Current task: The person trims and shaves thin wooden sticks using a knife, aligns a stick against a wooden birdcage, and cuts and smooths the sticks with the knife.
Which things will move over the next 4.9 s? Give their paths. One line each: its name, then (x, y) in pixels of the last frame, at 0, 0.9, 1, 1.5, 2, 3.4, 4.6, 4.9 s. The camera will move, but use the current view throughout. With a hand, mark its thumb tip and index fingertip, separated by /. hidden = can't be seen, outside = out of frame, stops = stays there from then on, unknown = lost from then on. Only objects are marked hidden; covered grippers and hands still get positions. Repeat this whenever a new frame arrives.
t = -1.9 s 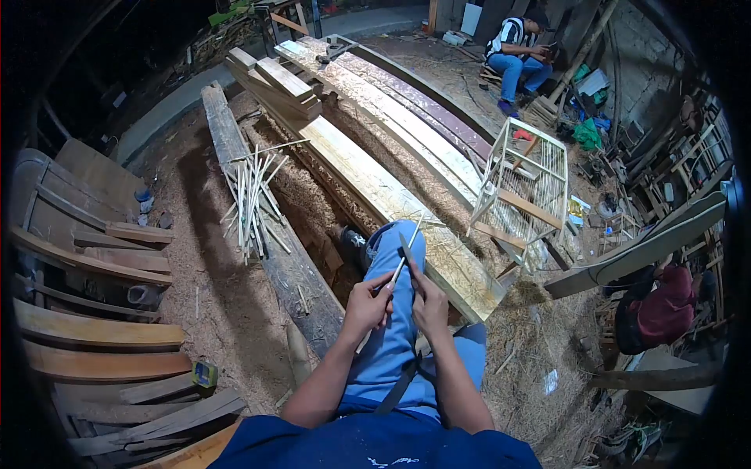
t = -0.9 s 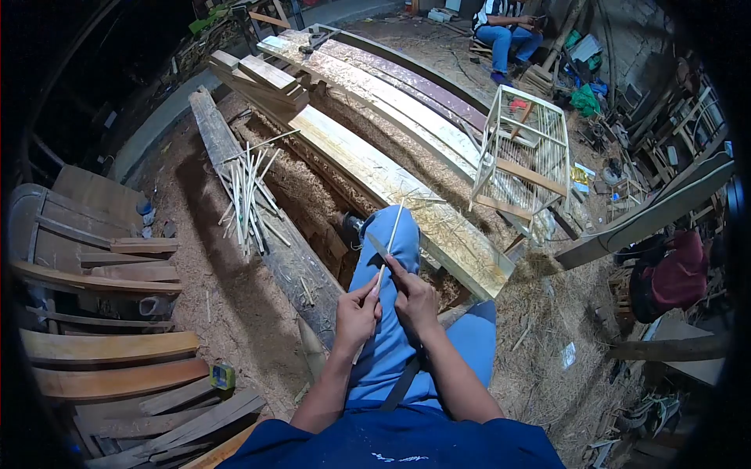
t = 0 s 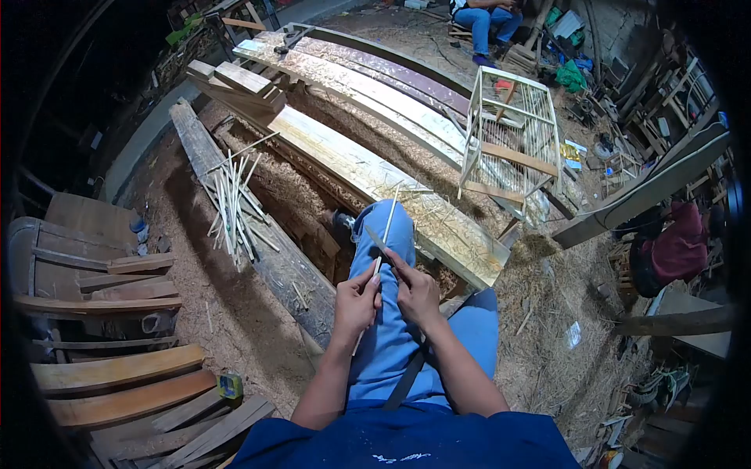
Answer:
thin wooden stick: (379, 258) (380, 258) (380, 261) (380, 286) (382, 265) (382, 261) (378, 287) (374, 323)
knife with dark handle: (386, 251) (388, 250) (389, 251) (401, 246) (389, 253) (390, 255) (398, 244) (399, 239)
left hand: (379, 277)/(380, 262) (380, 273)/(381, 260) (380, 277)/(381, 264) (376, 303)/(378, 288) (382, 277)/(382, 263) (378, 279)/(379, 267) (372, 305)/(378, 293) (355, 359)/(362, 346)
right hand: (399, 274)/(390, 249) (396, 273)/(391, 249) (398, 273)/(393, 250) (404, 272)/(398, 246) (400, 277)/(393, 253) (403, 279)/(396, 257) (407, 264)/(402, 244) (409, 259)/(404, 238)

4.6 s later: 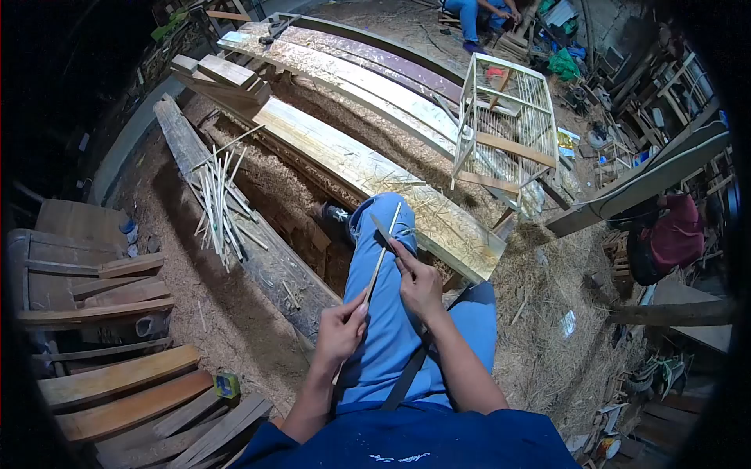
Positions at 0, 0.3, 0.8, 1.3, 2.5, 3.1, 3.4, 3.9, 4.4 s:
thin wooden stick: (371, 287) (368, 325) (371, 262) (376, 256) (367, 291) (371, 262) (370, 265) (368, 279) (362, 319)
knife with dark handle: (391, 242) (391, 236) (392, 243) (389, 232) (400, 222) (412, 234) (383, 242) (389, 231) (396, 224)
left hand: (366, 307)/(371, 293) (350, 363)/(357, 348) (364, 267)/(370, 252) (377, 271)/(379, 257) (364, 306)/(369, 295) (372, 271)/(376, 254) (376, 273)/(377, 253) (369, 294)/(372, 273) (358, 339)/(362, 317)
right hand: (401, 262)/(395, 241) (402, 256)/(397, 235) (397, 249)/(390, 230) (399, 249)/(393, 229) (408, 239)/(401, 218) (414, 239)/(413, 219) (394, 257)/(386, 239) (398, 250)/(391, 227) (403, 243)/(398, 222)

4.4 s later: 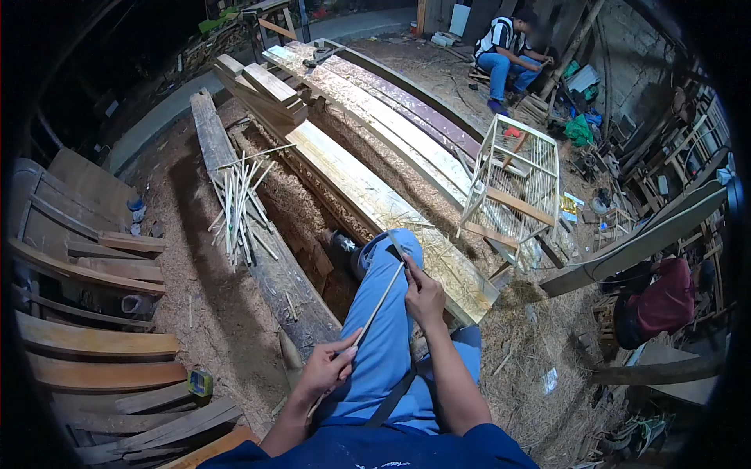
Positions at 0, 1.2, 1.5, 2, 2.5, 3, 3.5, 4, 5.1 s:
thin wooden stick: (361, 334) (368, 312) (366, 314) (369, 307) (368, 304) (388, 278) (387, 283) (383, 291) (366, 330)
knife with dark handle: (405, 257) (409, 255) (422, 264) (400, 284) (394, 283) (393, 280) (396, 278) (393, 281) (406, 266)
left hand: (355, 351)/(361, 333) (357, 326)/(365, 315) (354, 327)/(364, 316) (359, 315)/(365, 315) (351, 332)/(357, 317) (384, 299)/(384, 284) (378, 311)/(382, 297) (375, 317)/(378, 301) (347, 363)/(354, 348)
right hand: (409, 274)/(407, 255) (412, 272)/(412, 255) (423, 271)/(425, 260) (401, 294)/(401, 277) (402, 298)/(399, 281) (398, 300)/(396, 280) (397, 301)/(395, 280) (401, 298)/(399, 280) (411, 281)/(411, 264)

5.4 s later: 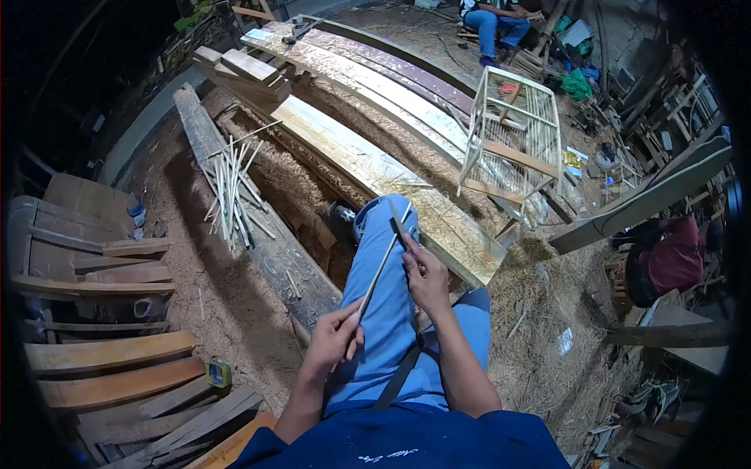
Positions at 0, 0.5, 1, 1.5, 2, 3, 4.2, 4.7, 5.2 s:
thin wooden stick: (373, 284) (383, 263) (373, 287) (374, 283) (382, 257) (381, 255) (381, 264) (364, 305) (384, 262)
knife with dark handle: (405, 236) (393, 252) (400, 242) (404, 227) (397, 241) (388, 246) (392, 247) (396, 235) (395, 244)
left hand: (358, 315)/(364, 300) (371, 292)/(377, 275) (360, 328)/(364, 306) (358, 324)/(362, 304) (369, 298)/(371, 278) (373, 289)/(373, 270) (372, 308)/(369, 288) (352, 346)/(353, 328) (371, 297)/(374, 281)
right hand: (407, 256)/(408, 234) (402, 272)/(398, 252) (411, 261)/(405, 242) (412, 240)/(408, 223) (405, 259)/(401, 238) (407, 278)/(395, 250) (405, 274)/(396, 246) (407, 263)/(398, 231) (407, 273)/(398, 246)

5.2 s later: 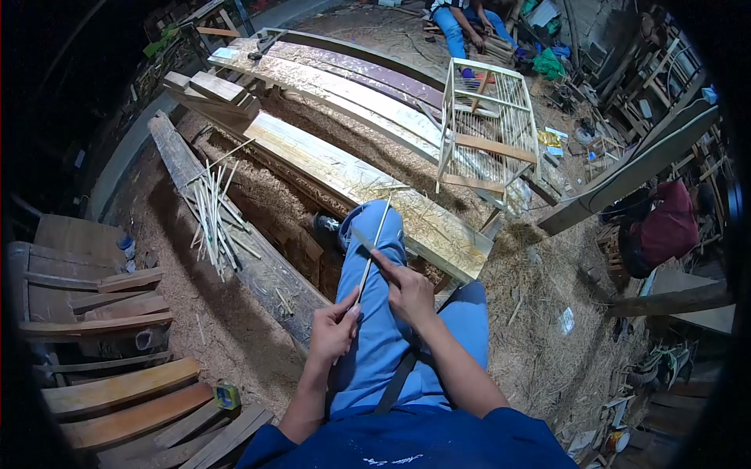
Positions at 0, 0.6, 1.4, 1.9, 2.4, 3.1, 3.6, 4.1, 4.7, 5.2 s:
thin wooden stick: (366, 271) (352, 318) (364, 312) (360, 290) (356, 284) (363, 278) (363, 279) (367, 277) (354, 256) (365, 270)
knife with dark handle: (375, 252) (397, 229) (430, 229) (454, 233) (459, 240) (468, 249) (466, 249) (471, 249) (450, 253) (377, 261)
left hand: (358, 308)/(359, 291) (336, 371)/(338, 353) (325, 354)/(336, 341) (284, 345)/(291, 338) (262, 323)/(267, 319) (265, 302)/(273, 298) (264, 304)/(273, 301) (266, 301)/(270, 291) (275, 307)/(282, 309) (306, 318)/(310, 322)
right hand: (392, 279)/(378, 253) (403, 240)/(400, 220) (413, 234)/(412, 248) (439, 237)/(434, 237) (441, 245)/(438, 239) (452, 247)/(454, 252) (455, 245)/(454, 254) (464, 245)/(456, 251) (466, 248)/(442, 243) (385, 284)/(382, 258)

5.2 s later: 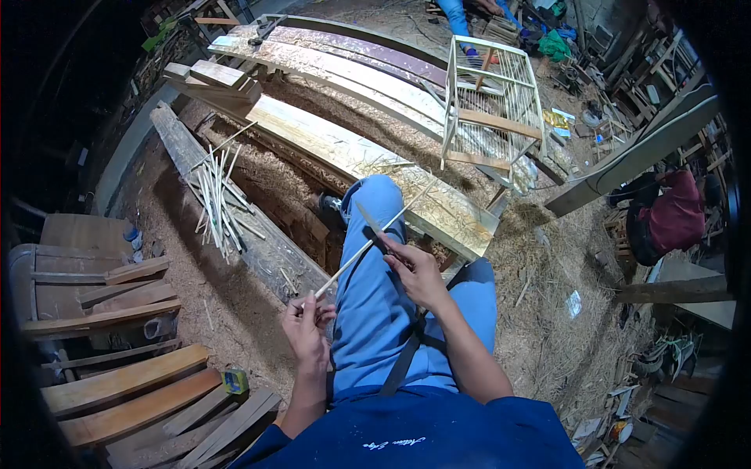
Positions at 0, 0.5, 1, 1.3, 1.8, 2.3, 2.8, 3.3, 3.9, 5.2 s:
thin wooden stick: (367, 245) (366, 243) (371, 240) (372, 226) (369, 228) (365, 221) (363, 231) (352, 238) (331, 247) (332, 259)
knife with dark handle: (380, 236) (384, 242) (397, 227) (397, 225) (383, 232) (382, 235) (378, 241) (375, 226) (351, 236) (364, 240)
left hand: (309, 295)/(312, 299) (353, 294)/(348, 279) (366, 271)/(369, 277) (369, 265)/(366, 269) (363, 264)/(367, 249) (366, 263)/(366, 249) (362, 279)/(361, 259) (351, 279)/(353, 266) (334, 281)/(334, 266) (334, 284)/(333, 267)
right hand: (388, 259)/(385, 233) (392, 260)/(394, 235) (409, 248)/(415, 239) (411, 237)/(417, 234) (403, 250)/(404, 241) (399, 240)/(402, 238) (400, 243)/(400, 243) (398, 234)/(398, 232) (371, 239)/(372, 241) (379, 244)/(381, 244)

